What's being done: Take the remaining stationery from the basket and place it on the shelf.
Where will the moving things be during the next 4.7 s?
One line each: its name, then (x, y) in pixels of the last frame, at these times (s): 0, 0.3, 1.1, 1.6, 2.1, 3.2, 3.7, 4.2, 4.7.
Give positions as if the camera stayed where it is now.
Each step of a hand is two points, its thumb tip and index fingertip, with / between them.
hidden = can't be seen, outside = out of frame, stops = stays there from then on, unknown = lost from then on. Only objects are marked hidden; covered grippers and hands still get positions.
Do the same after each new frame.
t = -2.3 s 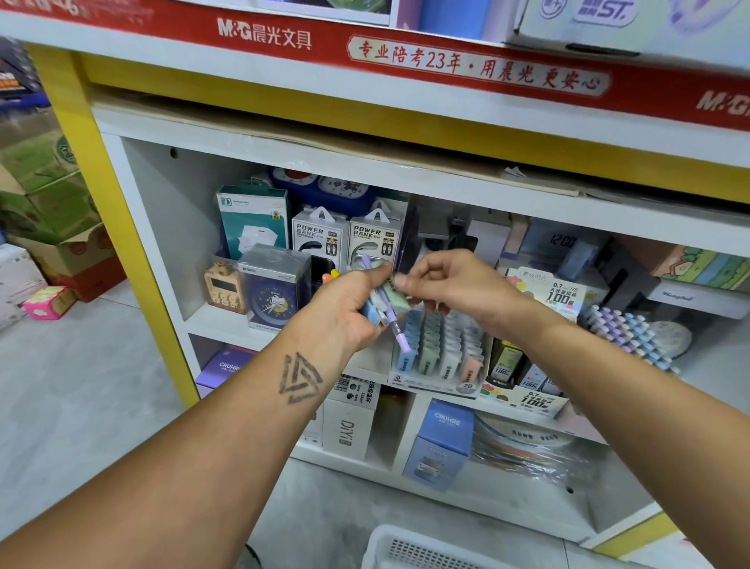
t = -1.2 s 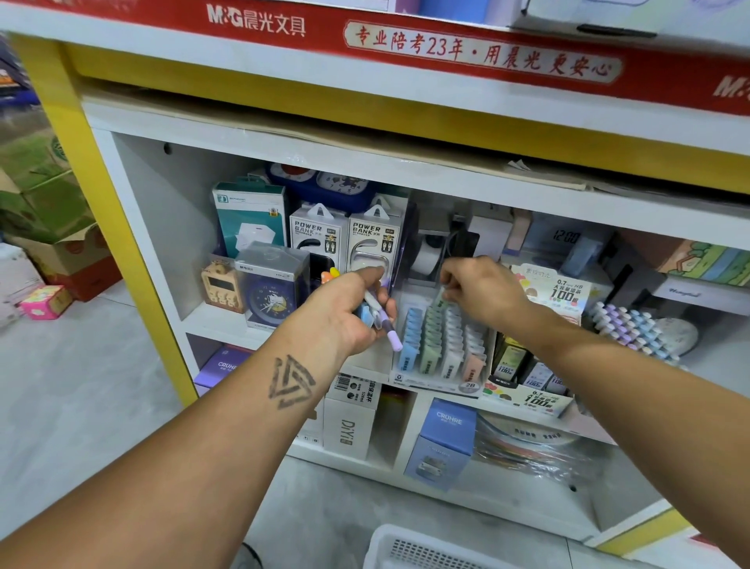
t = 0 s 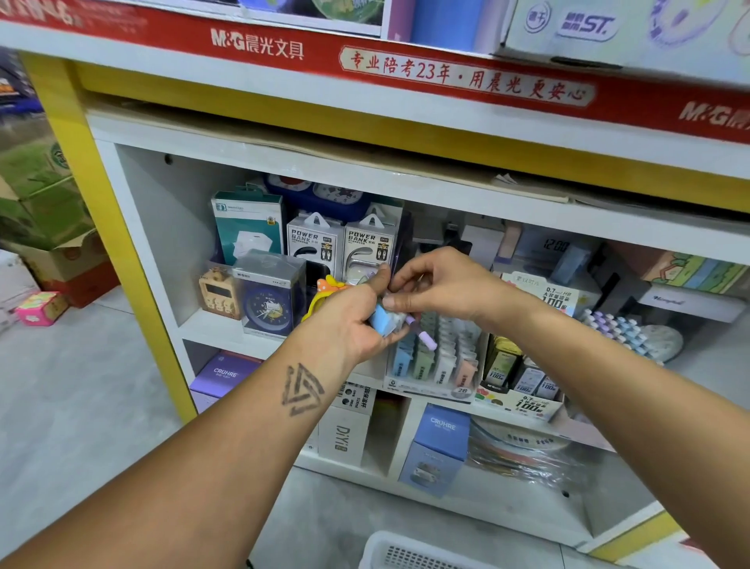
purple mechanical pencil: (411, 324) (423, 326) (411, 344) (415, 347) (421, 345) (566, 317) (646, 377) (635, 392) (628, 391)
white pencil lead case: hidden (418, 274) (460, 281) (466, 321) hidden hidden hidden hidden hidden
white pencil lead case: hidden (403, 307) (398, 321) (401, 322) (405, 318) (458, 347) (574, 374) (575, 374) (571, 368)
blue pencil lead case: (382, 319) (385, 314) (388, 324) (388, 322) (391, 319) (446, 343) (553, 368) (558, 373) (550, 368)
left hand: (394, 267)/(410, 280) (405, 287)/(414, 283) (405, 305)/(408, 304) (411, 303)/(416, 304) (410, 295)/(417, 297) (480, 315)/(485, 321) (577, 362)/(575, 353) (584, 354)/(583, 340) (574, 350)/(569, 336)
right hand: (387, 306)/(392, 296) (415, 308)/(403, 277) (471, 262)/(464, 261) (473, 318)/(465, 313) (475, 323)/(459, 321) (603, 300)/(601, 281) (659, 356)/(663, 351) (641, 370)/(636, 361) (642, 365)/(634, 360)

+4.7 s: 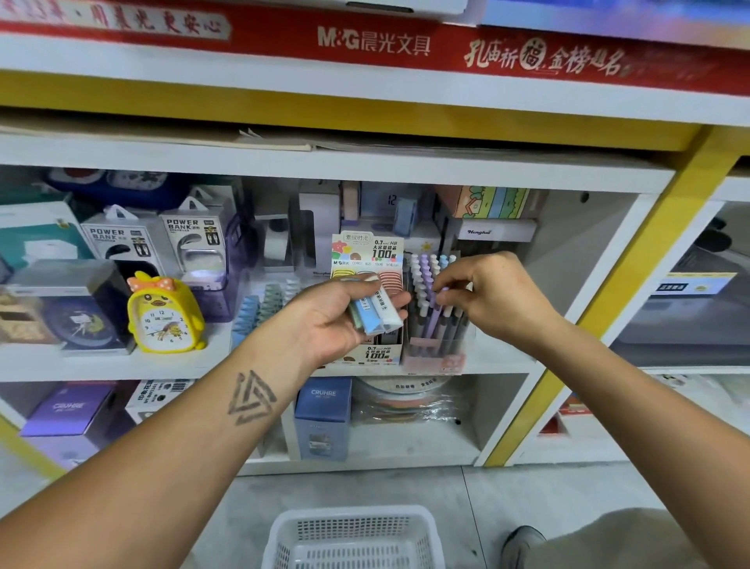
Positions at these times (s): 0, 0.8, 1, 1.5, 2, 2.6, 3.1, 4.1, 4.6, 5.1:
white pencil lead case: (386, 310) (346, 282) (308, 271) (279, 263) (278, 265) (288, 276) hidden hidden hidden hidden
blue pencil lead case: (368, 314) (322, 308) (273, 304) (182, 295) (189, 290) (202, 286) (208, 263) (249, 290) (249, 296) hidden
green pencil lead case: (355, 317) (306, 310) (256, 306) (165, 297) (174, 303) (188, 298) (180, 292) (164, 296) (178, 281) (212, 280)
left hand: (382, 292)/(382, 281) (337, 284)/(332, 274) (282, 269)/(287, 274) (174, 283)/(185, 278) (172, 286)/(199, 276) (185, 281)/(205, 273) (187, 267)/(193, 254) (160, 280)/(173, 272) (176, 268)/(169, 264) (178, 270)/(169, 270)
right hand: (440, 293)/(435, 289) (349, 296)/(353, 282) (321, 294)/(317, 274) (300, 253)/(292, 249) (289, 248)/(280, 246) (295, 263)/(284, 264) (214, 237)/(224, 261) (253, 280)/(246, 274) (253, 283)/(244, 278) (252, 280)/(237, 275)

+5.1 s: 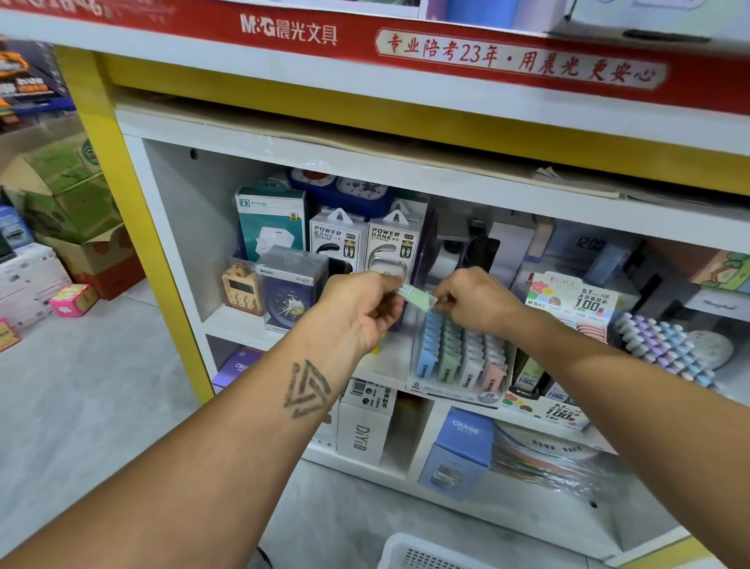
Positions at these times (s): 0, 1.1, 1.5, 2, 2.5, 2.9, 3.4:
green pencil lead case: (416, 297) (451, 313) (453, 313) hidden hidden hidden hidden
left hand: (402, 284)/(399, 284) (466, 344)/(455, 314) (465, 344)/(455, 312) (474, 335)/(459, 303) (504, 340)/(482, 308) (514, 329)/(494, 294) (627, 354)/(609, 315)
right hand: (442, 302)/(426, 294) (451, 297)/(447, 292) (458, 300)/(452, 294) (497, 314)/(476, 302) (581, 325)/(564, 304) (635, 332)/(611, 311) (648, 341)/(655, 310)

